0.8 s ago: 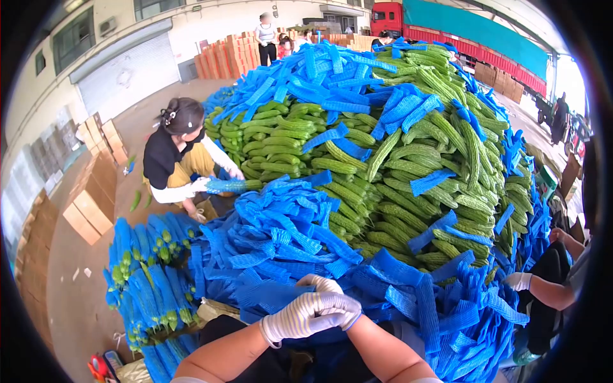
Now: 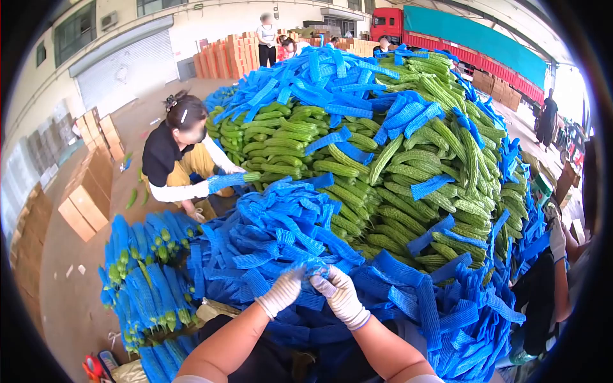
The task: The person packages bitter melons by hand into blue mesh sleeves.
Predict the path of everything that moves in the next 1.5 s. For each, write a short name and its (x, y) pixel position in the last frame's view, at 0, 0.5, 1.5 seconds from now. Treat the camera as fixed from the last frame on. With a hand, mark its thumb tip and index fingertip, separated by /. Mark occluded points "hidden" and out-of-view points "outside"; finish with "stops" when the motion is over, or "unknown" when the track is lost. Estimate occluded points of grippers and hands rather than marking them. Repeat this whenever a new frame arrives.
blue mesh sleeve: (308, 269) (290, 278) (277, 285)
green bitter melon: (346, 226) (346, 226) (349, 212)
left hand: (308, 278)/(313, 268) (311, 272)/(324, 255) (306, 272)/(303, 262)
right hand: (309, 285)/(307, 283) (283, 329)/(276, 326) (358, 221)/(366, 223)

